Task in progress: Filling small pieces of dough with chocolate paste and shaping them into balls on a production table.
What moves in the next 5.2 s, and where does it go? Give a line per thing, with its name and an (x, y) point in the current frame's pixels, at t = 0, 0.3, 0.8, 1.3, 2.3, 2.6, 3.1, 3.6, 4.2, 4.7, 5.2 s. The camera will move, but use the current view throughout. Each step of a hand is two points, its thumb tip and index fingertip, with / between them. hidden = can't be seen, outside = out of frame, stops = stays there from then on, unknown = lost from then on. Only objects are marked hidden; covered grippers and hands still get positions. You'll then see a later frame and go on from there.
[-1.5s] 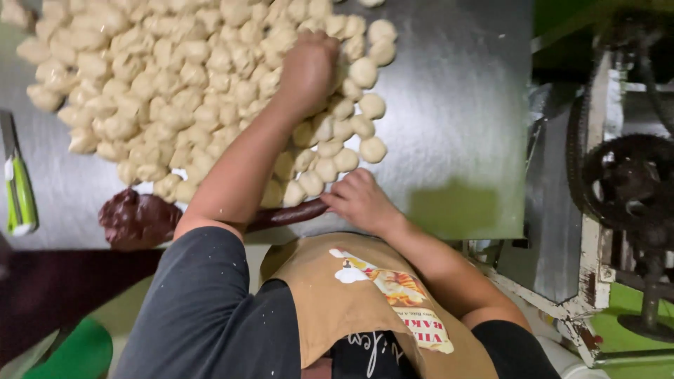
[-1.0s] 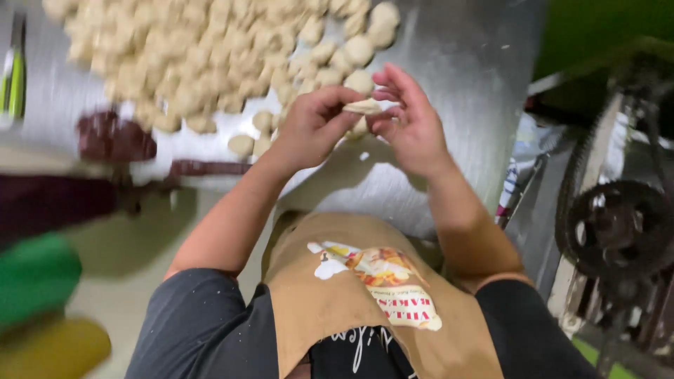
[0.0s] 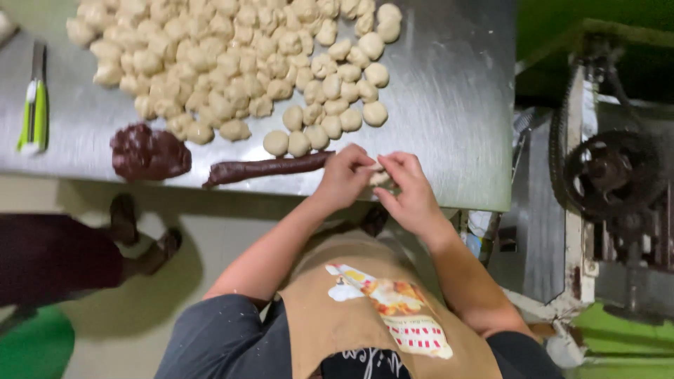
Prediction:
small pale dough piece: (379, 176) (384, 174) (389, 171) (380, 194) hidden hidden hidden hidden hidden hidden hidden
small pale dough piece: hidden hidden hidden hidden (433, 67) (428, 110) (381, 171) (370, 162) (379, 136) hidden hidden
small pale dough piece: hidden hidden hidden hidden hidden hidden hidden hidden hidden (276, 42) (239, 177)
chocolate paste log: (268, 168) (268, 168) (268, 168) (275, 163) (280, 160) (280, 160) (280, 160) (280, 160) (280, 160) (280, 160) (270, 166)
small bit of chocolate paste: hidden hidden hidden hidden (444, 85) (434, 118) hidden hidden hidden hidden hidden
left hand: (371, 169)/(371, 163) (381, 184)/(382, 184) (390, 172)/(384, 172) (379, 191)/(372, 189) (423, 59)/(435, 50) (420, 120)/(425, 102) (377, 174)/(380, 168) (365, 173)/(364, 171) (319, 34)/(331, 21) (270, 46)/(266, 42) (218, 183)/(218, 174)
right hand: (378, 188)/(380, 158) (389, 180)/(390, 180) (392, 173)/(392, 170) (335, 166)/(328, 152) (442, 91)/(466, 50) (427, 122)/(425, 101) (384, 167)/(384, 168) (369, 170)/(371, 168) (387, 139)/(386, 126) (355, 65)/(350, 64) (311, 172)/(312, 159)

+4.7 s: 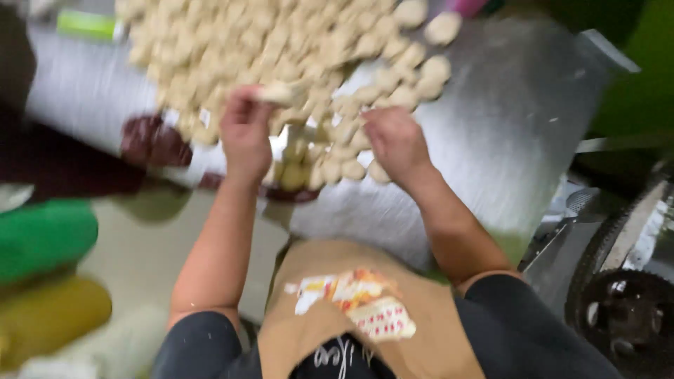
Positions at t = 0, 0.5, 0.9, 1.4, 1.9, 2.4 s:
small pale dough piece: (277, 95) (210, 209) (221, 236) (292, 257) (359, 264) (360, 244)
chocolate paste log: (269, 191) (256, 193) (244, 187) (252, 187) stops
small bit of chocolate paste: hidden hidden hidden (296, 253) (357, 264) hidden
left hand: (270, 98)/(266, 94) (187, 209)/(190, 201) (217, 239)/(214, 223) (283, 262)/(283, 244) (356, 272)/(356, 253) (350, 251)/(353, 244)
right hand: (366, 129)/(363, 125) (293, 212)/(297, 200) (295, 207)/(302, 200) (295, 257)/(294, 246) (365, 266)/(362, 258) (365, 251)/(367, 244)

